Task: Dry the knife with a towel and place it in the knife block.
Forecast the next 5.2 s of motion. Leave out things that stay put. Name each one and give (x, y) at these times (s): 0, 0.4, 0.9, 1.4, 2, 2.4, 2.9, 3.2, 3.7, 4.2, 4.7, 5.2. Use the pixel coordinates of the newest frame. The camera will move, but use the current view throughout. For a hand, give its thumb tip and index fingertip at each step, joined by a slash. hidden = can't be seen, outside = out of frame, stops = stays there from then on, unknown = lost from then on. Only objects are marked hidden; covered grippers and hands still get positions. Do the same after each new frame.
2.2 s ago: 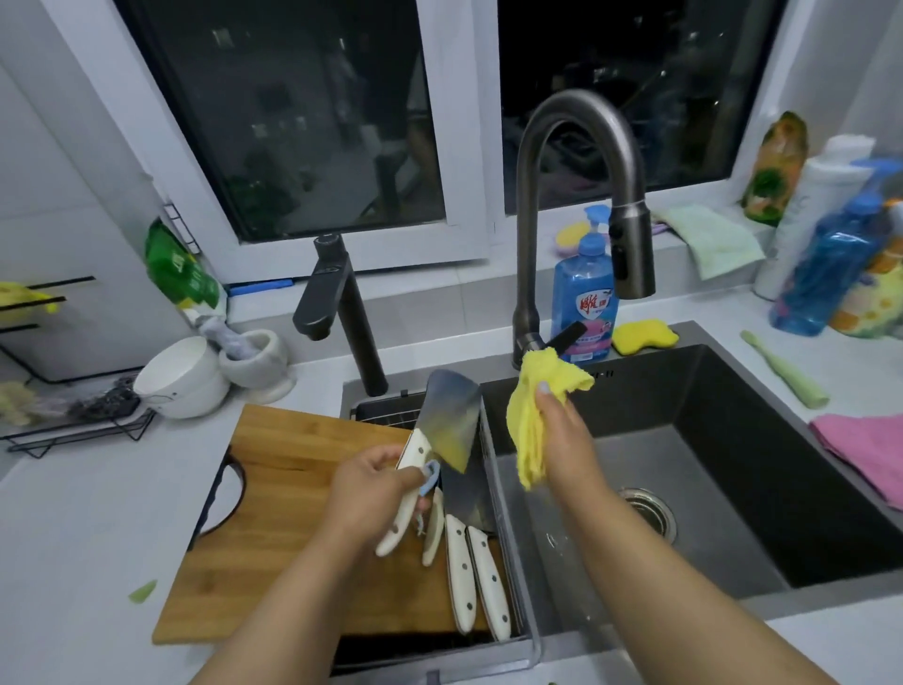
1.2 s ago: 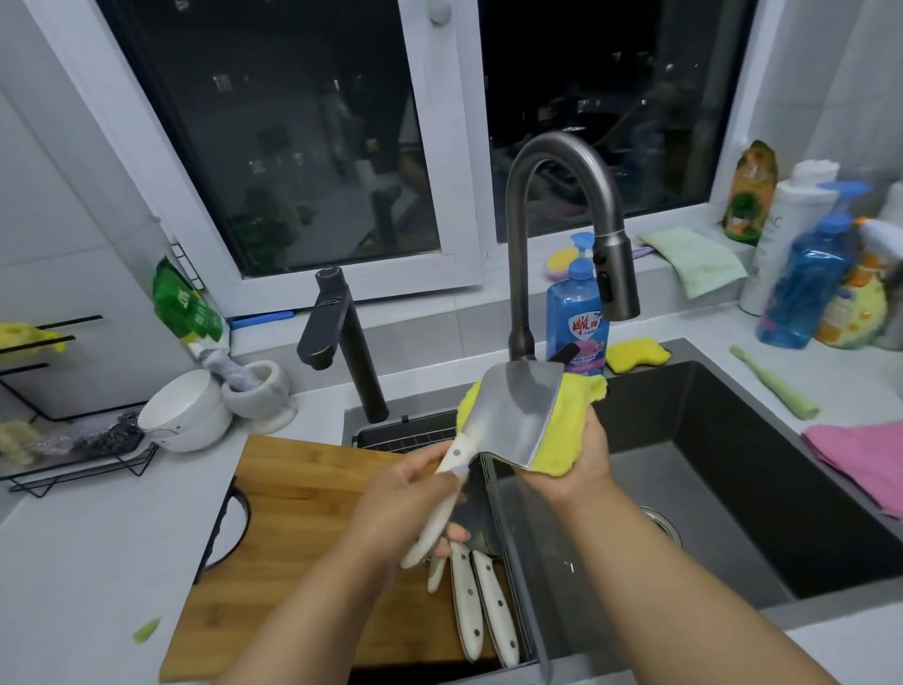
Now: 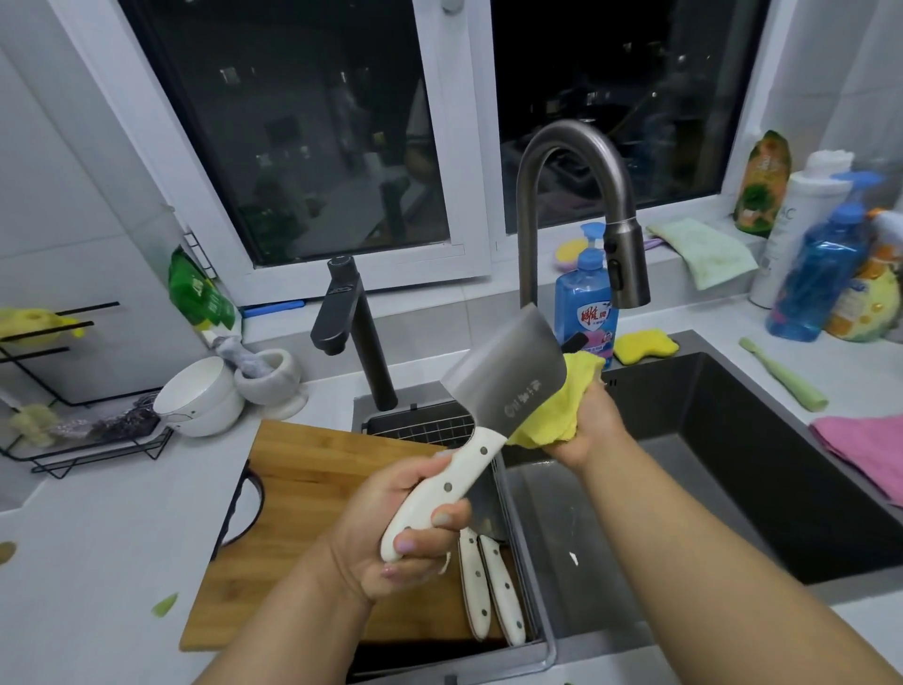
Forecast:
white-handled cleaver: (484, 421) (491, 416) (444, 386) (400, 433) (288, 496) (295, 460) outside outside hidden hidden hidden hidden
yellow towel: (560, 405) (567, 382) (464, 419) (420, 482) (394, 538) (397, 517) stops
left hand: (464, 451)/(483, 502) (432, 423)/(467, 453) (407, 387)/(454, 426) (362, 442)/(415, 489) (299, 528)/(306, 530) (247, 460)/(288, 478) (0, 482)/outside unknown
right hand: (561, 354)/(530, 365) (597, 353)/(551, 348) (488, 391)/(451, 401) (422, 445)/(400, 464) (342, 491)/(332, 443) (312, 455)/(292, 440) (16, 508)/(16, 493) outside unknown

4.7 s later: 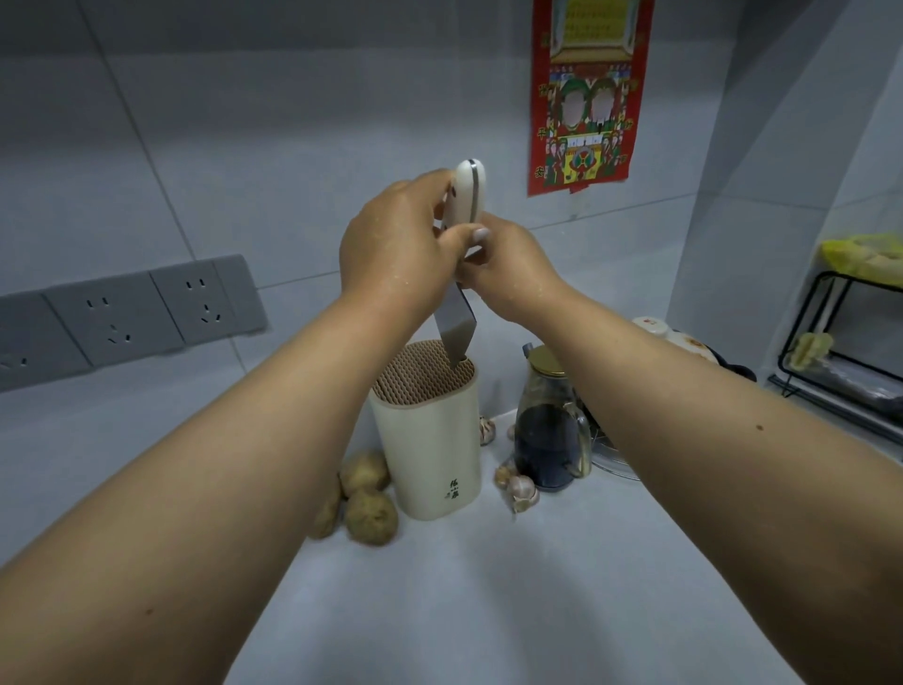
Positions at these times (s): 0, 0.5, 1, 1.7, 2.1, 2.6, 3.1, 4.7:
white-handled cleaver: (460, 261) (460, 301) (450, 323) (444, 329) (444, 329) hidden hidden hidden
left hand: (486, 216)/(463, 195) (472, 276)/(449, 264) (458, 308)/(436, 290) (506, 365)/(484, 371) (746, 428)/(722, 447) outside outside outside
right hand: (450, 261)/(441, 232) (465, 314)/(444, 294) (483, 351)/(474, 348) (516, 313)/(497, 328) (802, 342)/(737, 367) outside unknown

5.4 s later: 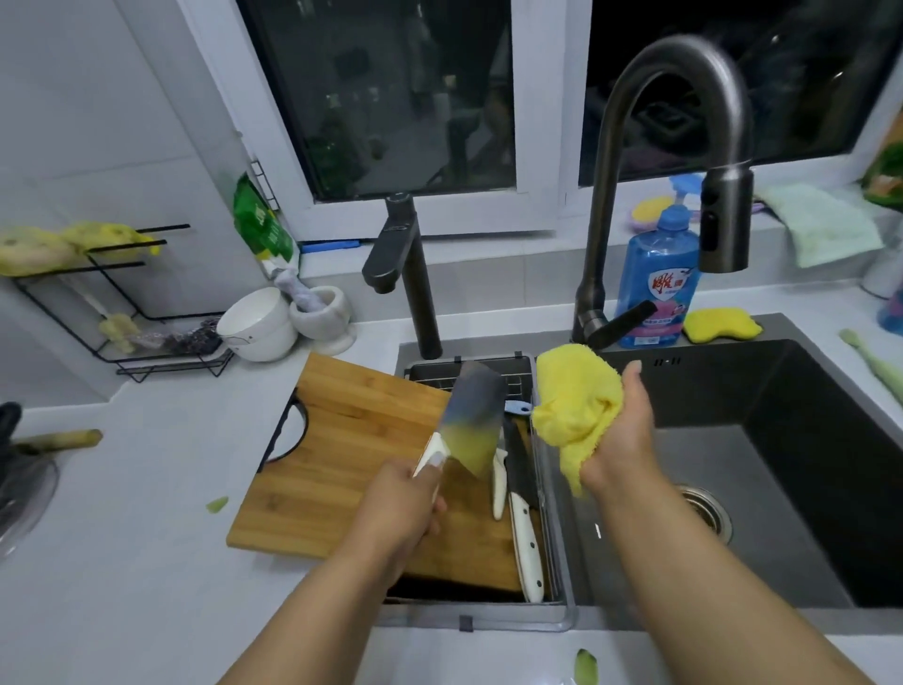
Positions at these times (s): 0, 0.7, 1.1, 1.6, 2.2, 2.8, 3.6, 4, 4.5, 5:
white-handled slicing cleaver: (456, 435) (447, 430) (461, 404) (456, 436) (413, 465) (252, 465) (188, 444) (138, 383) outside hidden
yellow towel: (574, 403) (503, 347) (552, 367) (490, 356) (526, 413) (431, 457) (426, 472) stops
left hand: (434, 450)/(437, 476) (425, 452)/(448, 453) (453, 462)/(425, 430) (470, 451)/(473, 443) (408, 561)/(439, 473) (319, 536)/(335, 497) (249, 405)/(252, 457) (97, 423)/(117, 332) outside unknown
right hand: (626, 362)/(570, 360) (506, 330)/(521, 305) (575, 335)/(533, 324) (453, 355)/(458, 315) (520, 352)/(516, 361) (416, 380)/(422, 376) (270, 422)/(240, 383) (200, 384)/(191, 363) outside unknown

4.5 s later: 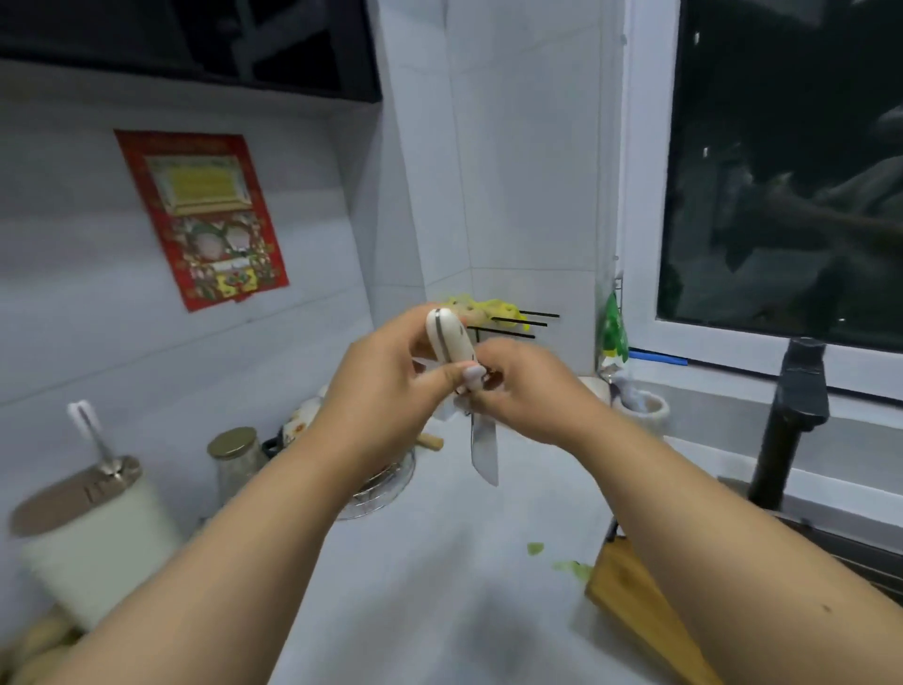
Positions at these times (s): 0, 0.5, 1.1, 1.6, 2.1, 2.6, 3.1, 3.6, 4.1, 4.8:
white-handled slicing cleaver: (470, 388) (81, 370) outside outside outside outside outside hidden hidden hidden
yellow towel: (774, 637) (774, 637) (774, 637) (774, 637) (774, 637) (774, 637) (774, 637) (774, 637) (774, 637) outside
left hand: (480, 367)/(480, 331) (134, 342)/(114, 306) outside outside (25, 469)/(1, 455) (40, 494)/(6, 488) (168, 501)/(156, 516) (485, 488)/(473, 497) (712, 569)/(694, 583) outside
right hand: (458, 395)/(476, 396) (110, 390)/(115, 358) outside outside (108, 501)/(97, 486) (68, 506)/(88, 480) (156, 447)/(167, 449) (508, 427)/(494, 441) (852, 550)/(823, 576) outside

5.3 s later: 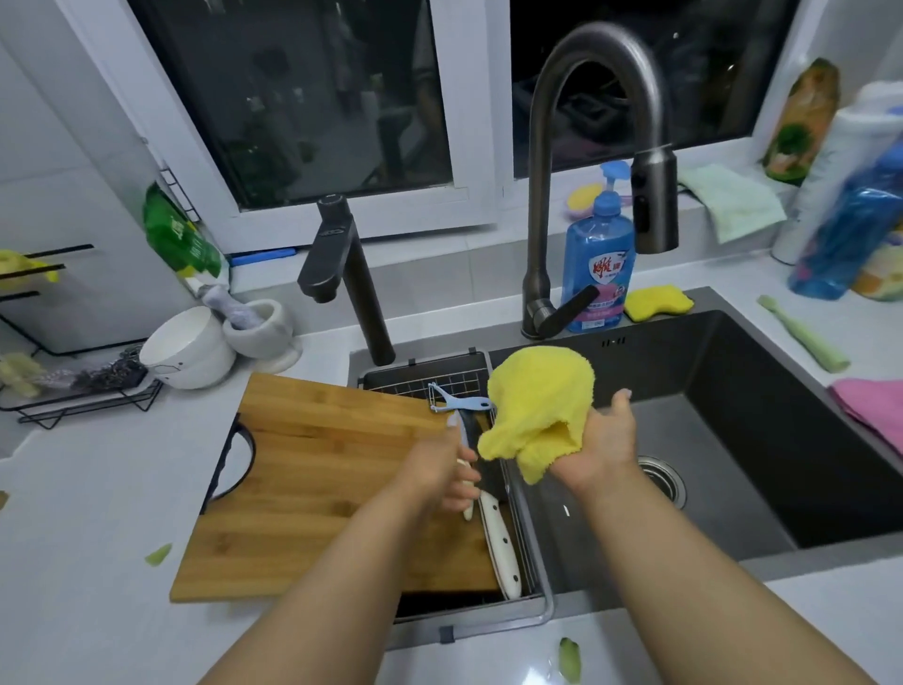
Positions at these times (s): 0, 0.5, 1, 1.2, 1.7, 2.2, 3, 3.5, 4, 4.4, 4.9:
white-handled chef's knife: (487, 501) (495, 505) (503, 496) (499, 492) (416, 441) (406, 449) (401, 412) (397, 428) (401, 465) (323, 464) (291, 467)
yellow towel: (538, 405) (576, 421) (596, 424) (578, 418) (509, 385) (421, 421) (465, 390) (425, 382) (445, 366) (436, 443) (421, 493)
left hand: (452, 418)/(476, 461) (493, 501)/(510, 519) (512, 493)/(533, 506) (503, 501)/(518, 512) (414, 466)/(418, 464) (417, 465)/(418, 480) (406, 429)/(400, 434) (380, 446)/(401, 423) (389, 492)/(389, 464) (343, 503)/(332, 507) (285, 469)/(325, 487)
right hand: (613, 382)/(543, 378) (652, 395)/(580, 391) (678, 405)/(599, 397) (656, 396)/(583, 395) (544, 344)/(517, 347) (416, 426)/(415, 387) (494, 360)/(442, 367) (431, 372)/(418, 356) (444, 353)/(445, 336) (443, 385)/(446, 400) (391, 425)/(404, 405)

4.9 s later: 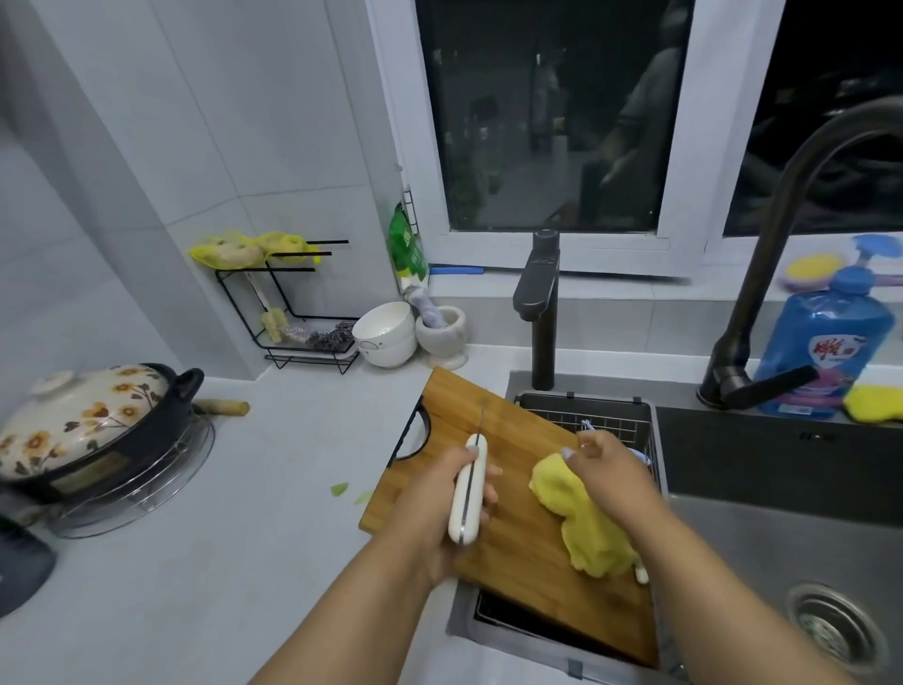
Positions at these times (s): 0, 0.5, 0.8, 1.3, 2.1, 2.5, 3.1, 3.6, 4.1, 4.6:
white-handled chef's knife: (476, 452) (454, 428) (389, 360) outside outside outside outside outside outside hidden
left hand: (479, 451)/(505, 478) (449, 390)/(463, 407) (372, 386)/(376, 369) (61, 367)/(44, 346) outside outside outside outside outside (395, 489)/(402, 462)
right hand: (562, 445)/(572, 430) (441, 456)/(424, 405) (389, 362)/(376, 323) outside outside outside outside outside outside (433, 419)/(431, 423)

